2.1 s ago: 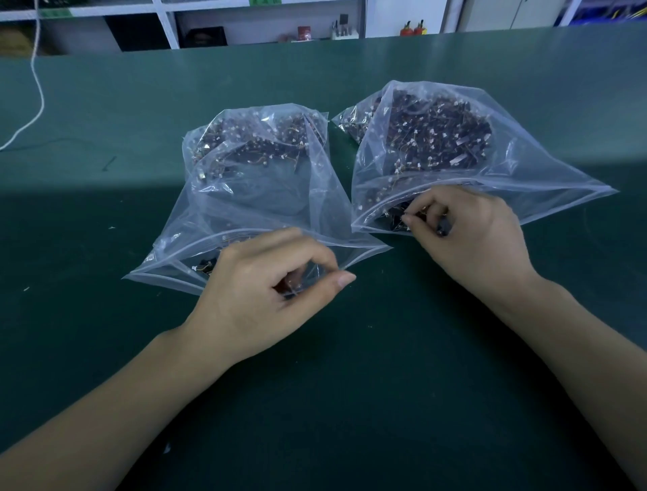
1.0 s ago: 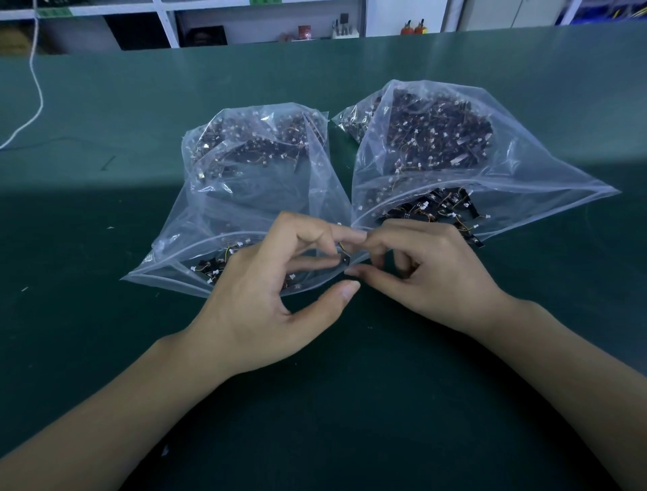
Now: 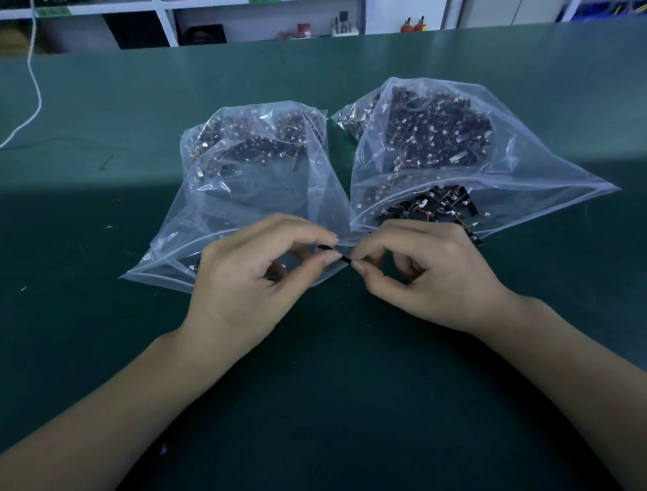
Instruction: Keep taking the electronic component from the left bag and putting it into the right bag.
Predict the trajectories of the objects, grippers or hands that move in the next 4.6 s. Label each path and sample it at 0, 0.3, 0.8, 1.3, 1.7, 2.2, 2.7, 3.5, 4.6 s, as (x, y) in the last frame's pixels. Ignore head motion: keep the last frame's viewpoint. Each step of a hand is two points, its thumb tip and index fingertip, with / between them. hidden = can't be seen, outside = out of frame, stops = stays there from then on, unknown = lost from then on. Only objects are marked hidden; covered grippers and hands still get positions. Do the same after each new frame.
small black wired circuit board: (339, 255) (345, 250) (344, 252) (344, 255) (343, 257) (353, 246) (397, 197) hidden hidden
left hand: (325, 250)/(323, 242) (324, 248)/(320, 246) (326, 252)/(322, 255) (328, 255)/(322, 257) (329, 256)/(323, 259) (337, 260)/(314, 271) (326, 250)/(299, 280) (304, 261)/(291, 247) (306, 245)/(312, 240)
right hand: (364, 260)/(360, 262) (357, 254)/(354, 242) (358, 245)/(358, 244) (358, 251)/(358, 249) (359, 251)/(358, 251) (364, 244)/(367, 246) (407, 203)/(406, 203) (417, 223)/(399, 211) (385, 230)/(364, 242)

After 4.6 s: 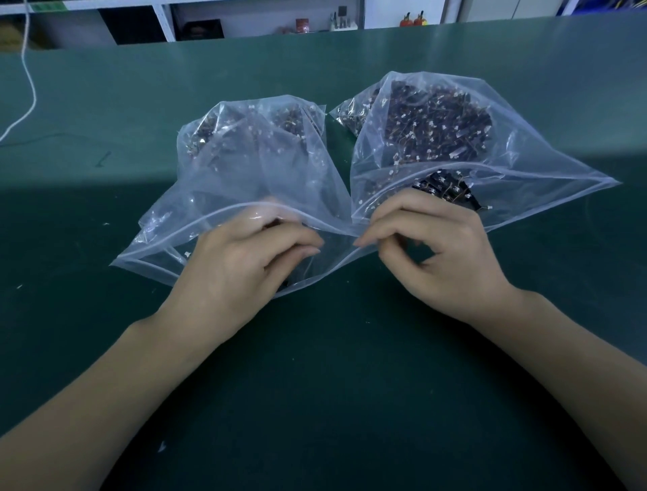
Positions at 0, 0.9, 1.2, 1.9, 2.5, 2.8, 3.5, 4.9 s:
small black wired circuit board: hidden (339, 248) (335, 257) (336, 246) (339, 249) (338, 248) (398, 204) hidden
left hand: (304, 241)/(310, 237) (323, 251)/(329, 231) (336, 262)/(332, 237) (322, 248)/(316, 243) (325, 251)/(319, 251) (324, 250)/(317, 250) (306, 246)/(291, 245) (295, 232)/(288, 233)
right hand: (384, 227)/(362, 238) (360, 247)/(362, 248) (360, 249)/(356, 250) (361, 244)/(356, 241) (361, 236)/(358, 241) (359, 237)/(358, 240) (414, 200)/(412, 199) (373, 221)/(383, 244)

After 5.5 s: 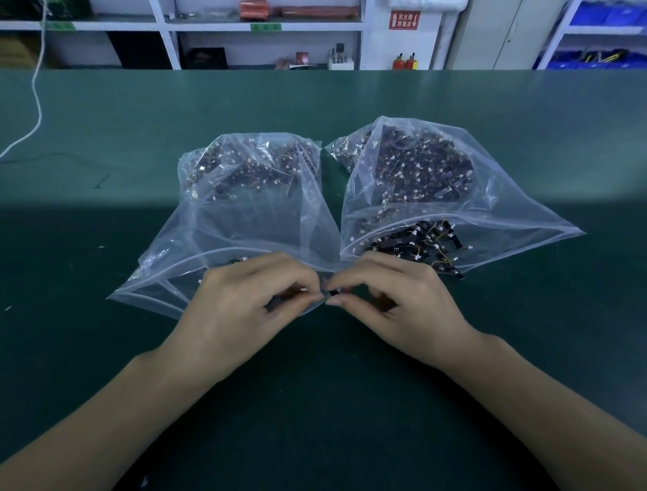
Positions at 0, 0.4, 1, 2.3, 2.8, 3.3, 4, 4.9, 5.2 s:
small black wired circuit board: (330, 294) (327, 288) (334, 276) (331, 287) (367, 263) (409, 239) hidden hidden hidden
small black wired circuit board: hidden hidden hidden hidden hidden hidden (288, 284) (334, 279) (335, 281)
left hand: (315, 292)/(308, 293) (320, 293)/(321, 266) (307, 270)/(311, 274) (311, 282)/(308, 289) (307, 274)/(294, 286) (299, 287)/(281, 286) (276, 296)/(287, 281) (314, 284)/(308, 280) (309, 283)/(307, 285)
right hand: (334, 289)/(330, 277) (349, 284)/(346, 280) (353, 277)/(349, 273) (344, 284)/(348, 286) (385, 266)/(391, 268) (422, 240)/(417, 231) (375, 262)/(373, 273) (348, 276)/(342, 275) (348, 282)/(344, 278)

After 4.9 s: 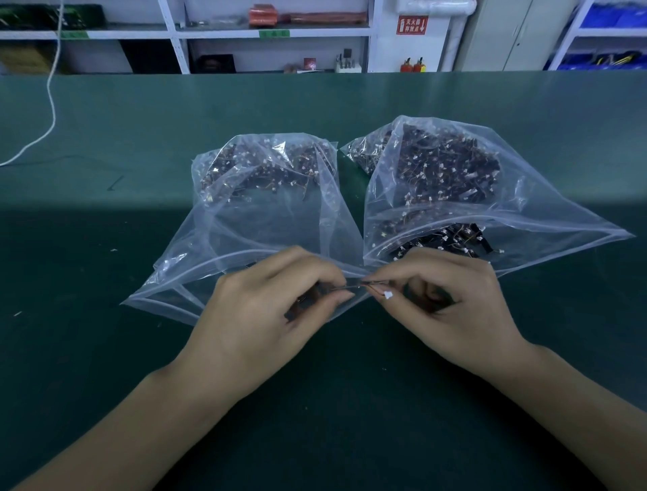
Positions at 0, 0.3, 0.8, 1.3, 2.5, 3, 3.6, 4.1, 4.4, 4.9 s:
small black wired circuit board: hidden hidden hidden hidden (315, 298) (357, 301) (367, 300) (362, 290) stops
left hand: (342, 290)/(336, 286) (337, 289)/(334, 292) (334, 292)/(330, 297) (337, 291)/(328, 298) (311, 298)/(303, 304) (341, 295)/(345, 295) (355, 299)/(362, 280) (340, 290)/(340, 290) stops
right hand: (378, 282)/(372, 281) (377, 288)/(373, 284) (375, 288)/(371, 285) (373, 291)/(371, 290) (454, 242)/(428, 250) (371, 294)/(363, 262) (372, 292)/(372, 293) (376, 290)/(381, 285) stops

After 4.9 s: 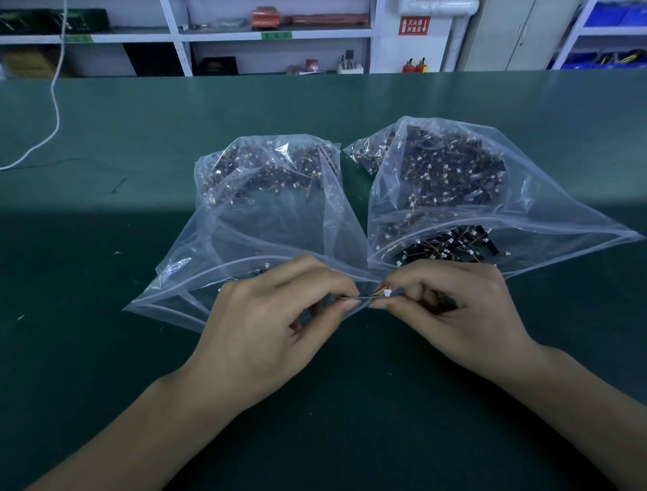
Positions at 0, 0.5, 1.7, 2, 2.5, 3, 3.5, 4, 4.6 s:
small black wired circuit board: (366, 297) (389, 279) hidden hidden hidden hidden hidden hidden hidden
small black wired circuit board: hidden hidden hidden (323, 295) (350, 309) (362, 288) (371, 288) (368, 295) (368, 297)
left hand: (346, 293)/(348, 298) (352, 294)/(336, 290) (281, 293)/(293, 268) (318, 298)/(327, 296) (351, 295)/(352, 289) (341, 281)/(349, 267) (343, 283)/(342, 293) (350, 288)/(344, 301) (352, 292)/(346, 302)
right hand: (381, 298)/(385, 293) (393, 277)/(396, 278) (419, 252)/(421, 273) (408, 263)/(411, 286) (369, 324)/(365, 286) (382, 286)/(379, 287) (389, 282)/(386, 281) (383, 288)/(383, 294) (381, 288)/(383, 296)

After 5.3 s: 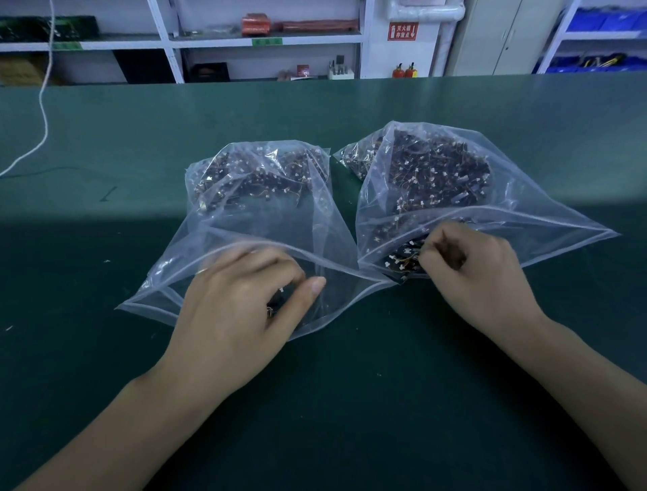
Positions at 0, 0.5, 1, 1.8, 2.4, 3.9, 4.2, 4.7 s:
small black wired circuit board: hidden hidden (293, 296) (357, 305) (361, 302) (400, 256) (417, 244) hidden
left hand: (312, 276)/(295, 296) (297, 294)/(278, 281) (292, 307)/(297, 301) (320, 306)/(339, 305) (339, 303)/(337, 302) (329, 293)/(327, 287) (321, 290)/(313, 303) (291, 299)/(270, 288)
right hand: (424, 250)/(432, 265) (417, 253)/(418, 253) (398, 260)/(395, 259) (364, 300)/(361, 294) (364, 303)/(368, 290) (410, 256)/(406, 248) (426, 246)/(422, 241) (409, 250)/(408, 257)

